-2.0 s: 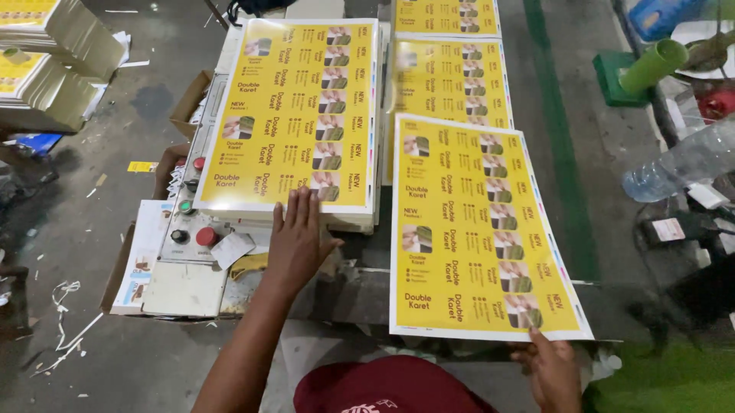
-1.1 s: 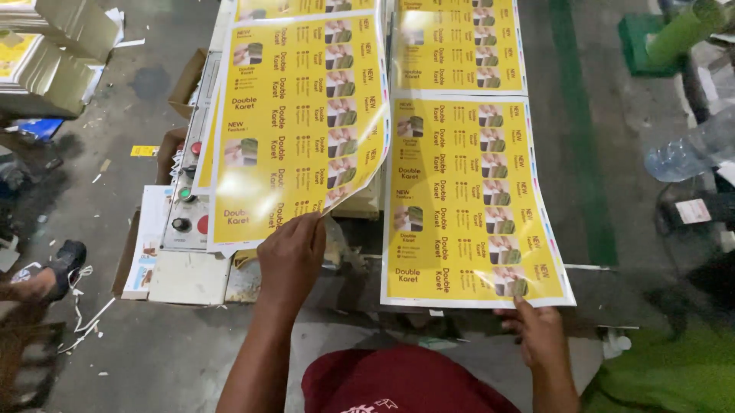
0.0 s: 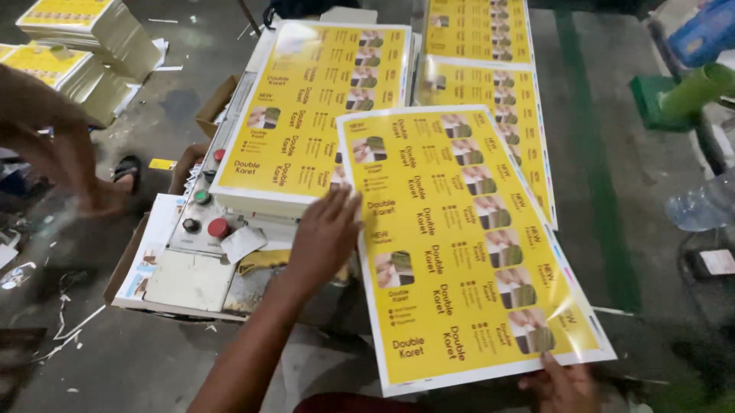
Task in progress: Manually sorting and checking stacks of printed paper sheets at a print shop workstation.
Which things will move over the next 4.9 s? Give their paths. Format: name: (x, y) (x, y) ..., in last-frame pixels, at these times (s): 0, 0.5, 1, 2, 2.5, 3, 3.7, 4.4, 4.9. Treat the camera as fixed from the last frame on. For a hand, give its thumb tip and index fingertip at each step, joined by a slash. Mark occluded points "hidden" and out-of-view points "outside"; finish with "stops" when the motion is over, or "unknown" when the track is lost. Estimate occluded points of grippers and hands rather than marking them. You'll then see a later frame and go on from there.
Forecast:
yellow printed sheet: (462, 239) (505, 282) (490, 255) (475, 106) stops
yellow printed sheet: (319, 109) (316, 114) (319, 153) (430, 236) (466, 256) (495, 273) (485, 96) stops
yellow printed sheet: hidden hidden hidden (310, 112) (310, 112) (322, 145) (333, 180) (480, 230) (484, 247)
left hand: (363, 225)/(356, 194) (318, 201)/(317, 193) (316, 249)/(314, 240) (434, 349)/(439, 318) (335, 230)/(326, 193) (321, 225)/(318, 217) (349, 278)/(351, 261) (381, 260)/(378, 234) (331, 218)/(331, 195)
right hand: (547, 361)/(552, 339) (584, 403)/(590, 373) (559, 385)/(552, 375) (519, 347)/(512, 333) unknown

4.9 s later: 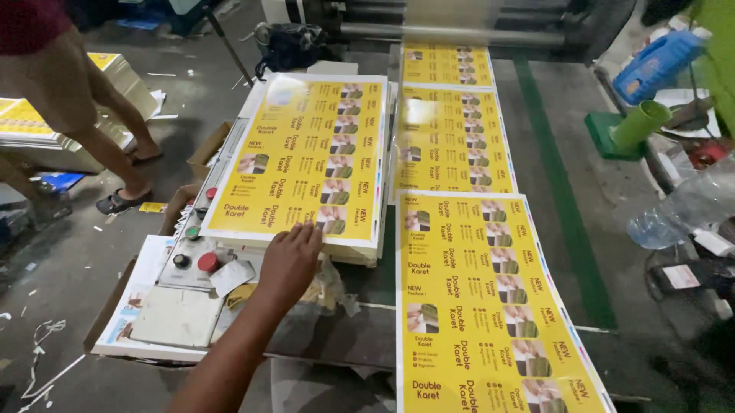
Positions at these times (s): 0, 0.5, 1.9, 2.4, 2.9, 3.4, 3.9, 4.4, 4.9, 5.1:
yellow printed sheet: (461, 270) (465, 286) (426, 79) (426, 79) (426, 79) (426, 79) (426, 79) (426, 79) hidden hidden
yellow printed sheet: (308, 155) (305, 151) (401, 253) (435, 265) (469, 276) (454, 217) (432, 149) stops
yellow printed sheet: hidden hidden (285, 149) (285, 149) (306, 155) (296, 156) (357, 224) (472, 274) (467, 284) (459, 257)
yellow printed sheet: hidden hidden hidden hidden hidden hidden (271, 145) (271, 145) (310, 187) (311, 196)
left hand: (318, 251)/(317, 229) (313, 249)/(316, 226) (396, 318)/(395, 293) (311, 246)/(310, 226) (304, 239)/(301, 238) (298, 242)/(296, 243) (412, 345)/(415, 313) (325, 250)/(306, 210) (297, 240)/(297, 231) (310, 266)/(310, 250)

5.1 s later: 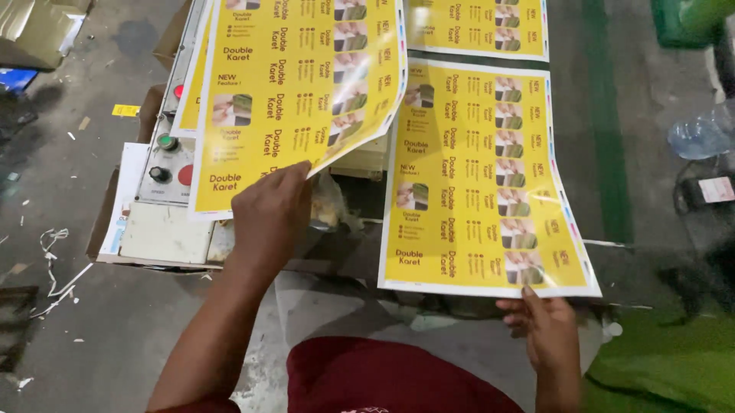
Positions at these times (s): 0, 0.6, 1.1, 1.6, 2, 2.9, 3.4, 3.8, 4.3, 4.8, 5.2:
yellow printed sheet: (480, 174) (484, 23) (484, 23) (484, 23) (484, 23) (484, 23) (484, 23) hidden hidden hidden hidden
yellow printed sheet: (296, 92) (342, 145) (469, 183) (499, 215) (481, 188) outside stops
yellow printed sheet: hidden outside outside (299, 31) (311, 72) (470, 175) (474, 196) (515, 220) (491, 193) outside outside
yellow printed sheet: hidden hidden hidden hidden hidden (281, 14) (281, 14) (288, 51) (283, 70) (284, 77) (390, 147)
left hand: (304, 182)/(303, 164) (410, 258)/(419, 230) (331, 164)/(317, 128) (278, 137)/(277, 129) (298, 183)/(295, 173) (432, 289)/(438, 262) (323, 167)/(325, 144) (304, 164)/(298, 136) (292, 155)/(292, 143) (313, 196)/(316, 172) (430, 284)/(428, 253)
right hand: (528, 291)/(526, 283) (473, 279)/(469, 250) (538, 304)/(537, 288) (563, 346)/(560, 330) (533, 318)/(528, 307) (453, 281)/(444, 266) (536, 294)/(532, 289) (570, 335)/(567, 325) (538, 304)/(532, 301) (528, 271)/(520, 257) (460, 266)/(453, 255)

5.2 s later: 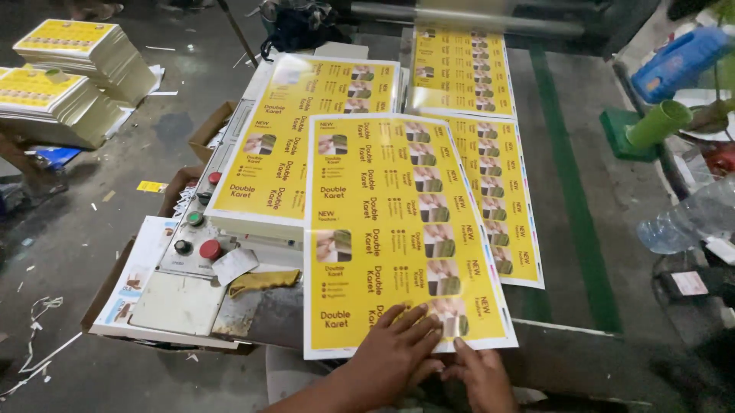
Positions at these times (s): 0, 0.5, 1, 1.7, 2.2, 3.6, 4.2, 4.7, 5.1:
yellow printed sheet: (400, 229) (447, 267) (480, 293) (457, 76) (457, 76) (457, 76) (457, 76) (457, 76) hidden
yellow printed sheet: (296, 120) (296, 120) (315, 173) (329, 196) (423, 244) (472, 259) (467, 120) stops
yellow printed sheet: hidden hidden hidden (335, 85) (335, 85) (320, 181) (388, 231) (431, 247) (459, 257)
yellow printed sheet: hidden hidden hidden hidden hidden hidden (295, 133) (295, 133) (312, 140)
left hand: (435, 359)/(432, 328) (326, 253)/(314, 216) (304, 245)/(303, 240) (314, 281)/(313, 267) (433, 357)/(432, 331) (299, 266)/(303, 262) (423, 347)/(426, 323) (357, 243)/(337, 206) (317, 231)/(319, 215)

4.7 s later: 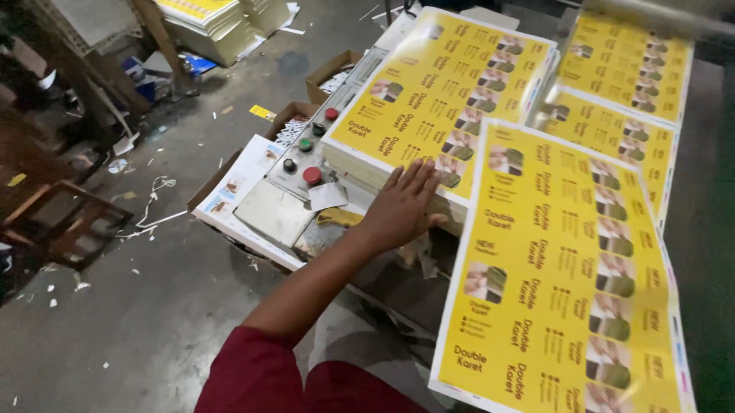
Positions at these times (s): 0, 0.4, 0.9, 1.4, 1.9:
yellow printed sheet: (540, 249) (563, 271) (589, 295) (610, 251) (610, 251)
yellow printed sheet: (442, 101) (461, 100) (537, 132) (554, 170) (548, 253)
left hand: (445, 221)/(438, 178) (413, 196)/(419, 181) (418, 218)/(425, 207) (440, 265)/(455, 250) (505, 355)/(508, 316)

